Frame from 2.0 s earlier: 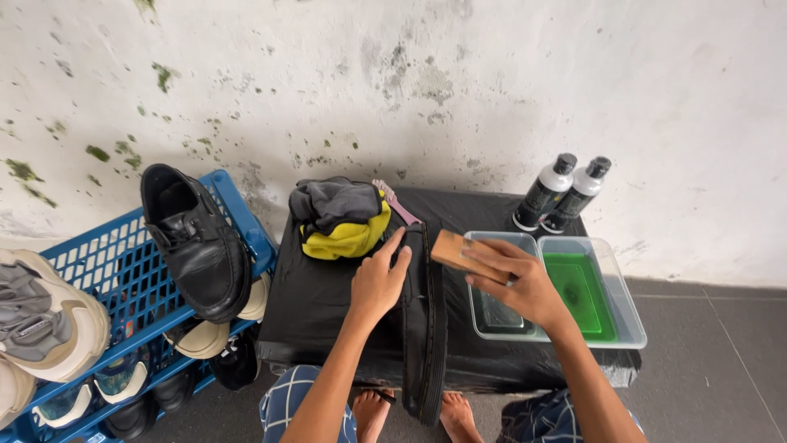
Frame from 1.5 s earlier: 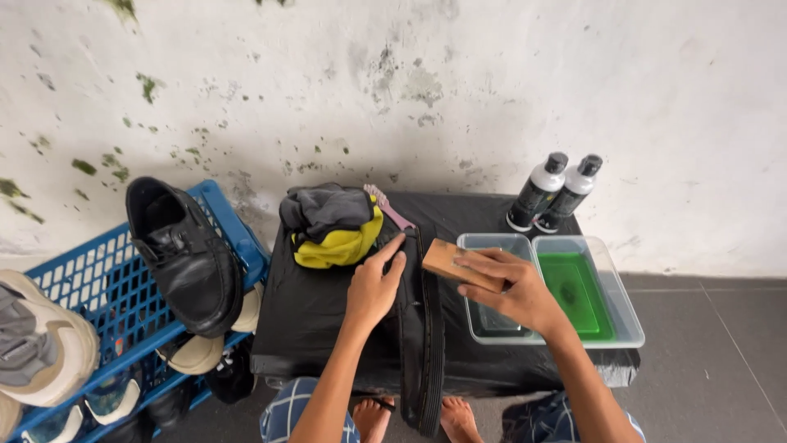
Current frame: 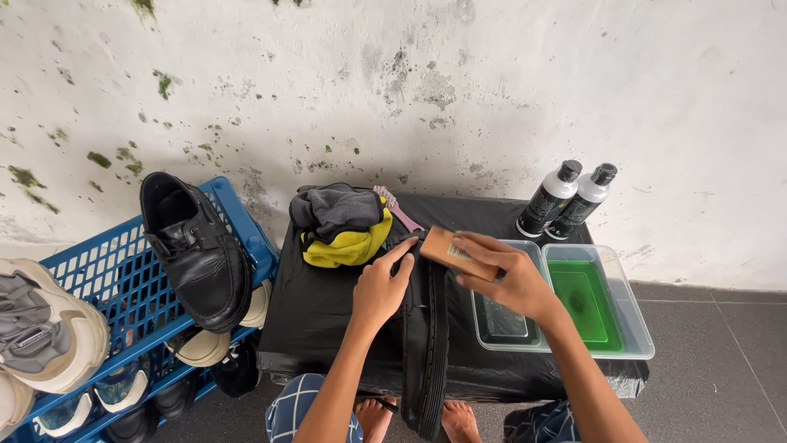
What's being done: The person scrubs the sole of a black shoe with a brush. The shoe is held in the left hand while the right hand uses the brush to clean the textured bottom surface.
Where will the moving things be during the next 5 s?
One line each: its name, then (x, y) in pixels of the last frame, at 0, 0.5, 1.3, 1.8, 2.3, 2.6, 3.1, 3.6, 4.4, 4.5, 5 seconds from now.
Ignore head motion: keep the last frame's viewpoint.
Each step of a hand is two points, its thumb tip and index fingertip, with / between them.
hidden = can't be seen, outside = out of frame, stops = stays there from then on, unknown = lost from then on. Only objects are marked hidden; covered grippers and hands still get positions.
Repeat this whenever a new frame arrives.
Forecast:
wooden scrub brush: (457, 255) (463, 294) (468, 258) (469, 256) (468, 255) (468, 255) (464, 242) (455, 240) (457, 253) (453, 239) (455, 256)
left hand: (406, 259)/(417, 241) (405, 257)/(418, 243) (424, 275)/(416, 238) (407, 266)/(416, 239) (423, 268)/(411, 237) (425, 269)/(411, 236) (408, 257)/(413, 237) stops
right hand: (458, 283)/(452, 245) (473, 320)/(452, 282) (468, 284)/(467, 247) (468, 280)/(467, 244) (467, 280)/(467, 243) (467, 277)/(466, 241) (464, 268)/(463, 232) (455, 263)/(450, 230) (456, 278)/(453, 251) (453, 263)/(451, 232) (452, 280)/(449, 249)

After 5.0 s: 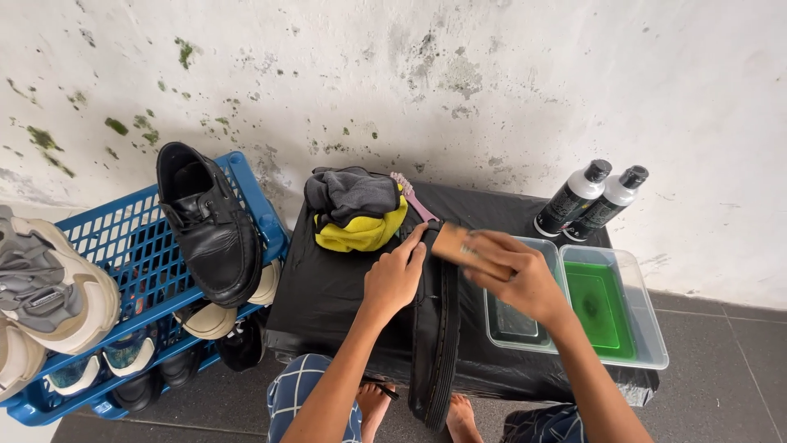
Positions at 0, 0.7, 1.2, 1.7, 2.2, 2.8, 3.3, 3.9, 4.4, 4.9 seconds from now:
wooden scrub brush: (471, 251) (472, 288) (471, 313) (473, 290) (476, 314) (477, 259) (479, 292) (474, 279) (460, 268) (471, 282)
right hand: (467, 276)/(466, 244) (469, 316)/(459, 282) (477, 336)/(457, 302) (472, 315)/(462, 283) (478, 340)/(458, 305) (475, 285)/(475, 261) (484, 315)/(468, 283) (478, 295)/(475, 264) (449, 280)/(455, 262) (462, 304)/(453, 277)

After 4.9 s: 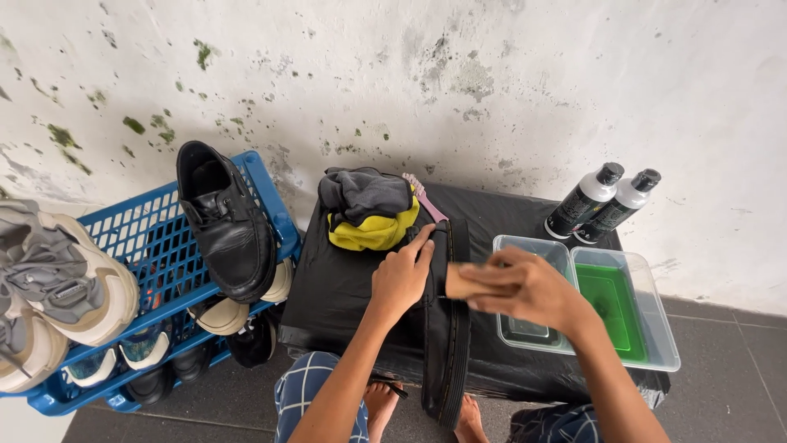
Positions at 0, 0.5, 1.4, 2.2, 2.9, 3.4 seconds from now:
wooden scrub brush: (482, 282) (487, 283) (486, 253) stops
left hand: (426, 243)/(429, 228) (432, 248)/(432, 226) (446, 265)/(433, 225) (434, 256)/(431, 227) (452, 261)/(444, 249) (447, 265)/(445, 260)
right hand: (472, 303)/(464, 277) (481, 306)/(471, 276) (475, 270)/(477, 245) stops

